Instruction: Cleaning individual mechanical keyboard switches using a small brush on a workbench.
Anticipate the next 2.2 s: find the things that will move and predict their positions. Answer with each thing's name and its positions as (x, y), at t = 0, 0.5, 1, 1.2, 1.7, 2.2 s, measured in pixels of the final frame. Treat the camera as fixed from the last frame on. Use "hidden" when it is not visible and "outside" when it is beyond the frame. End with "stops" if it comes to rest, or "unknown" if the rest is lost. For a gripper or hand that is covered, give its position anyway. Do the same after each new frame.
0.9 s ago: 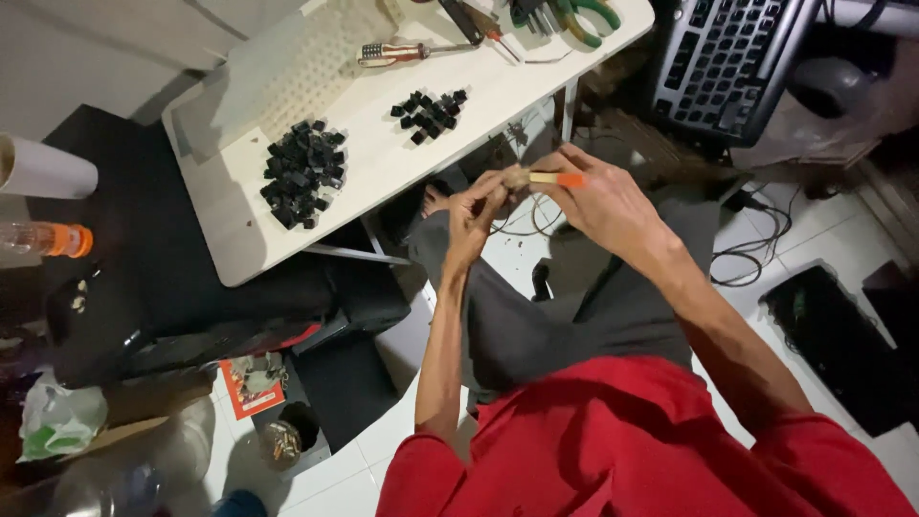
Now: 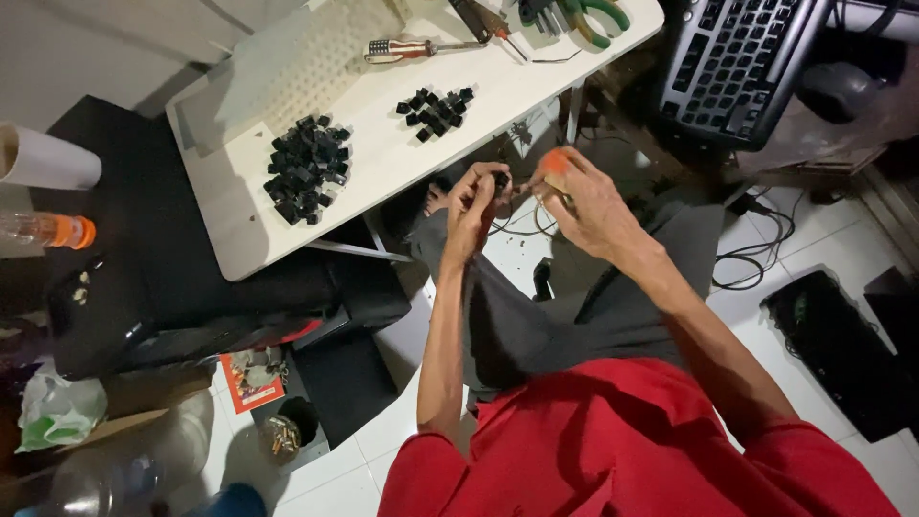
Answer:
small wooden brush with orange tip: (560, 182) (531, 180) (572, 175) (542, 172) (574, 185) (563, 189)

